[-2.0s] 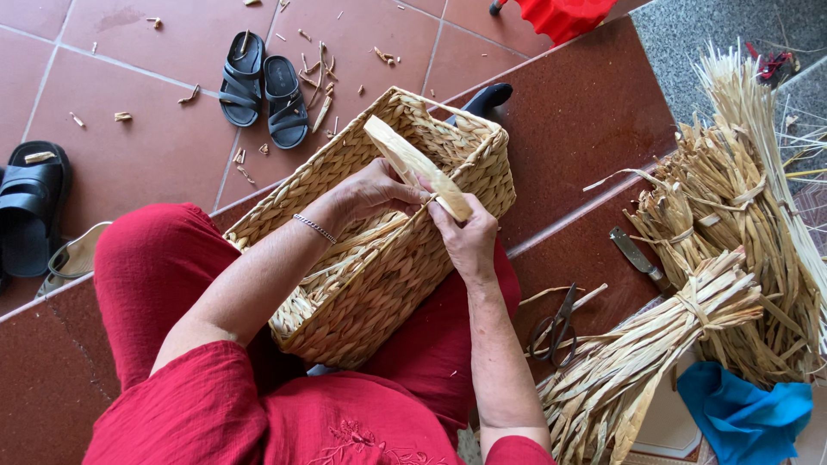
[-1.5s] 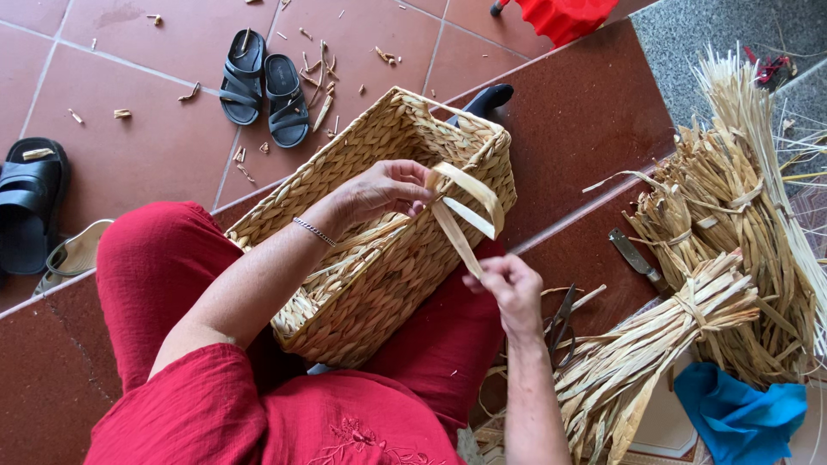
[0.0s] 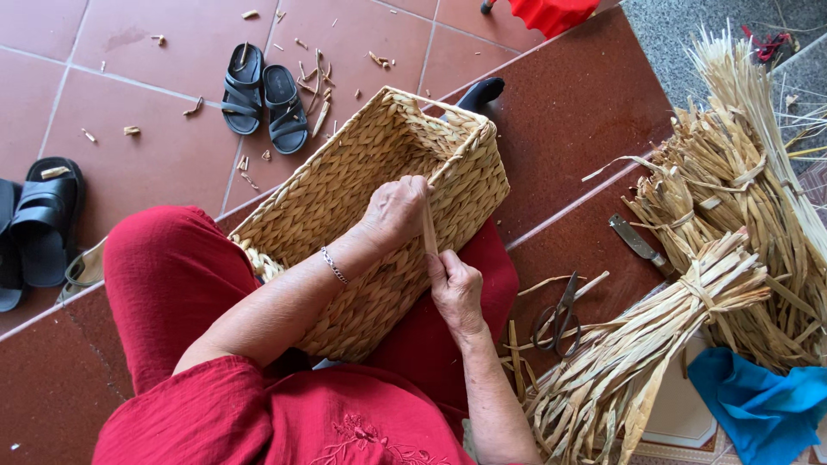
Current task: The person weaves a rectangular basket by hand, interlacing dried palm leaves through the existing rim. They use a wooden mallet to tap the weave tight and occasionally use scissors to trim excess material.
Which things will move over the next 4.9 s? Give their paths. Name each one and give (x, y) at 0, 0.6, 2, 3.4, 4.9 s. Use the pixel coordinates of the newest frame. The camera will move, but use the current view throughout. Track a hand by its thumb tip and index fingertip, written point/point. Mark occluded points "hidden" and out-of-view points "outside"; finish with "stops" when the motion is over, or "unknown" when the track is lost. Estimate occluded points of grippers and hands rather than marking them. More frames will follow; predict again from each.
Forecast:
long dried leaf strip: (430, 239) (422, 234) (425, 255) (292, 126) (374, 136)
left hand: (434, 192)/(421, 191) (460, 146)/(447, 154) (412, 245)/(427, 188) (247, 108)/(238, 66) (427, 205)/(431, 193)
right hand: (428, 253)/(438, 269) (419, 253)/(428, 268) (415, 279)/(430, 300) (423, 212)/(430, 175) (424, 214)/(427, 206)

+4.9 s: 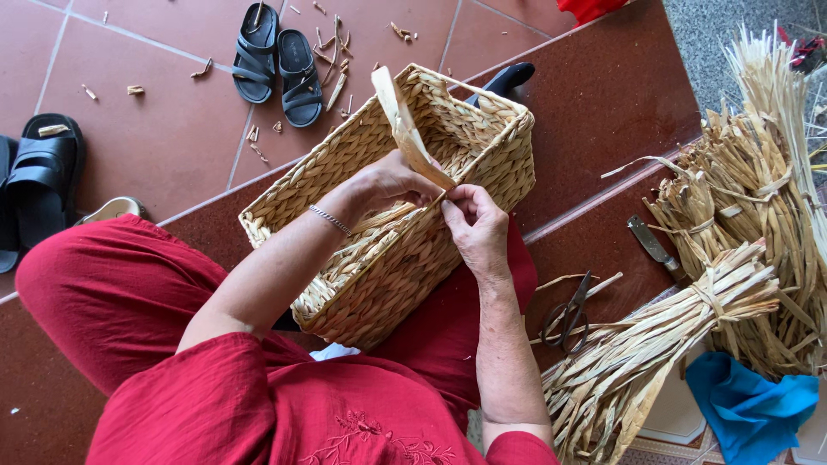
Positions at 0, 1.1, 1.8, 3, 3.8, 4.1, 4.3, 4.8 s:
long dried leaf strip: (398, 116) (456, 298) (440, 284) (438, 247) (442, 237) (449, 251) (464, 256) (318, 188)
left hand: (448, 193)/(452, 180) (433, 192)/(435, 178) (432, 173)/(434, 166) (450, 174)/(437, 173) (465, 161)/(447, 168) (463, 179)/(448, 171) (437, 204)/(439, 190) (423, 168)/(430, 190)
right hand: (444, 201)/(447, 194) (486, 413)/(489, 416) (424, 227)/(427, 238) (433, 240)/(426, 261) (434, 235)/(430, 262) (448, 251)/(446, 278) (465, 263)/(461, 287) (447, 186)/(447, 164)

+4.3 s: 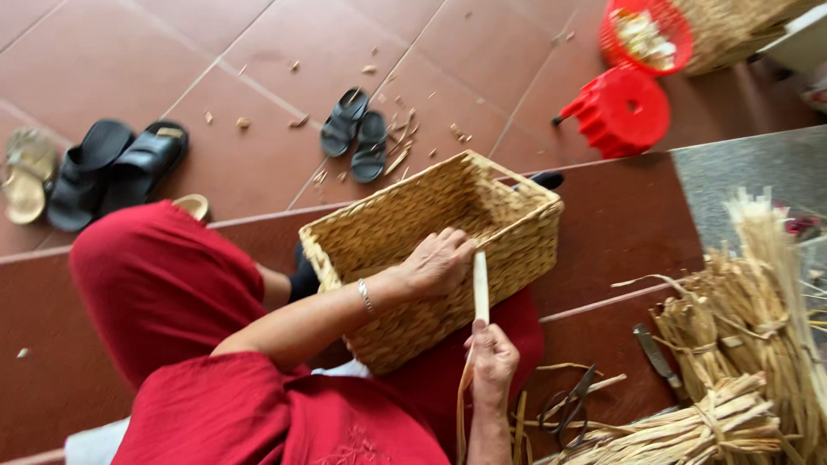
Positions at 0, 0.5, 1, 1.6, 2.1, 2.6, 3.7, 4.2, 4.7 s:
long dried leaf strip: (479, 316) (370, 222) (400, 180) (400, 192) (411, 197) (422, 194) (446, 198) (456, 262) (457, 360)
left hand: (464, 264)/(469, 252) (461, 229)/(462, 249) (382, 135)/(376, 134) (360, 157)/(358, 163) (441, 253)/(438, 252) (449, 260)/(447, 256) (453, 256)/(455, 257) (448, 264)/(452, 256) (446, 266)/(453, 253)
right hand: (479, 322)/(470, 346) (480, 247)/(482, 230) (464, 263)/(476, 237) (460, 271)/(477, 238) (459, 270)/(486, 248) (458, 272)/(462, 268) (461, 287)/(462, 291) (484, 355)/(479, 361) outside

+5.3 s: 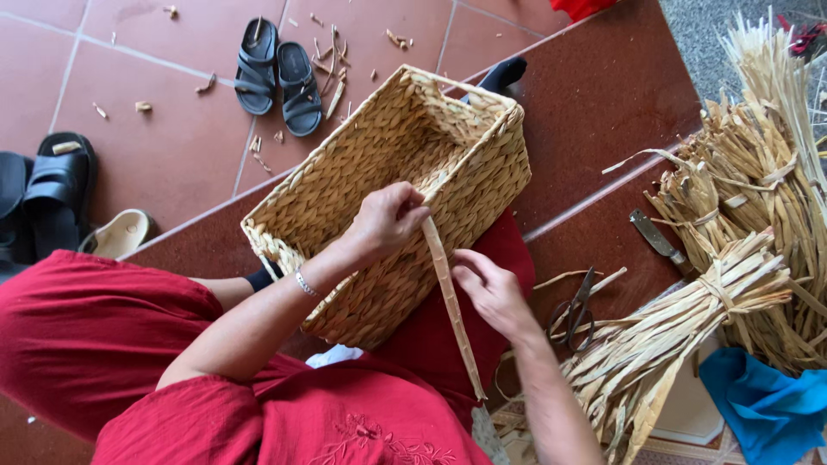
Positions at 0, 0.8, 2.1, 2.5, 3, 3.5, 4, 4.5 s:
long dried leaf strip: (451, 297) (428, 281) (289, 151) (296, 151) (337, 149) (326, 153) (340, 157) (369, 157)
left hand: (428, 210)/(419, 204) (420, 220)/(412, 189) (232, 108)/(251, 112) (196, 77)/(213, 91) (280, 166)/(274, 93) (304, 138)/(308, 122) (293, 117)/(311, 134) (408, 204)/(402, 196)
right hand: (457, 272)/(456, 257) (423, 281)/(428, 302) (413, 195)/(419, 175) (403, 200)/(414, 204) (406, 202)/(412, 206) (407, 203)/(414, 206) (446, 203)/(456, 194) (424, 220)/(441, 219)

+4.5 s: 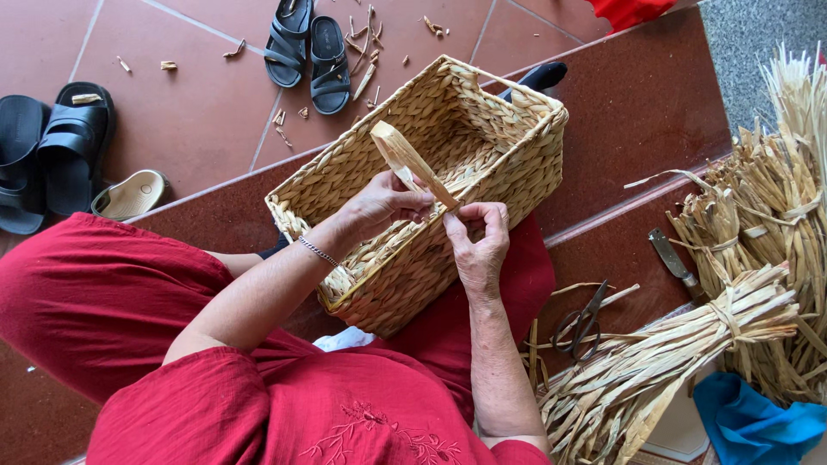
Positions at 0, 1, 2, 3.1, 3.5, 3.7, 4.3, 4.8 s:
long dried leaf strip: (398, 145) (408, 143) (472, 280) (442, 264) (435, 265) (358, 199) (362, 158) (382, 158)
left hand: (432, 197)/(426, 187) (443, 207)/(443, 190) (440, 207)/(444, 198) (438, 221)/(439, 203) (436, 245)/(446, 209) (397, 180)/(415, 185) (348, 131)/(313, 77) (380, 155)/(398, 171)
right hand: (446, 215)/(463, 216) (446, 216)/(456, 211) (521, 352)/(521, 357) (435, 263)/(446, 285) (435, 281)/(439, 298) (454, 205)/(455, 185) (442, 220)/(455, 185) (444, 223)/(458, 187)

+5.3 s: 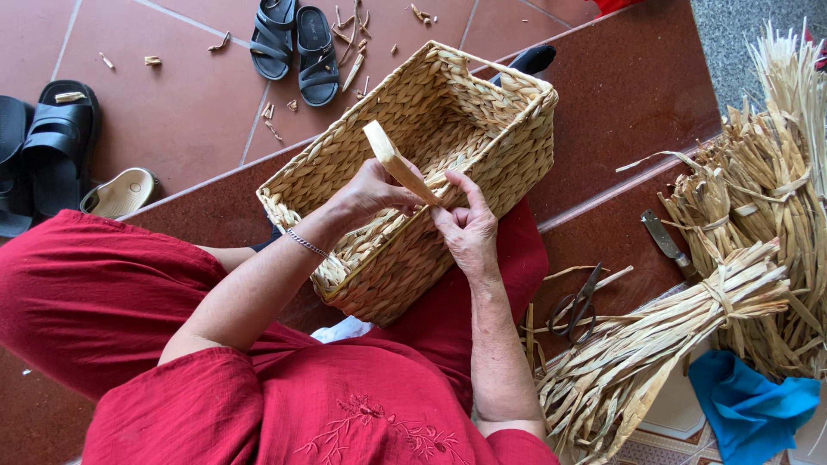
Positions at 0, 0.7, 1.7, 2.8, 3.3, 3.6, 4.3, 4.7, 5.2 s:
long dried leaf strip: (386, 151) (388, 163) (447, 278) (419, 273) (362, 139) (371, 151) (390, 156) (397, 156) (403, 155)
left hand: (423, 196)/(424, 182) (428, 201)/(427, 184) (426, 205)/(430, 188) (431, 209)/(420, 194) (378, 132)/(377, 120) (371, 128)/(362, 100) (416, 196)/(420, 184) (425, 203)/(427, 186) (427, 197)/(430, 188)
right hand: (434, 209)/(450, 172) (429, 214)/(444, 207) (471, 335)/(474, 299) (436, 234)/(432, 247) (434, 201)/(444, 170) (433, 212)/(449, 170) (436, 214)/(455, 170) (435, 213)/(458, 170) (430, 218)/(435, 209)

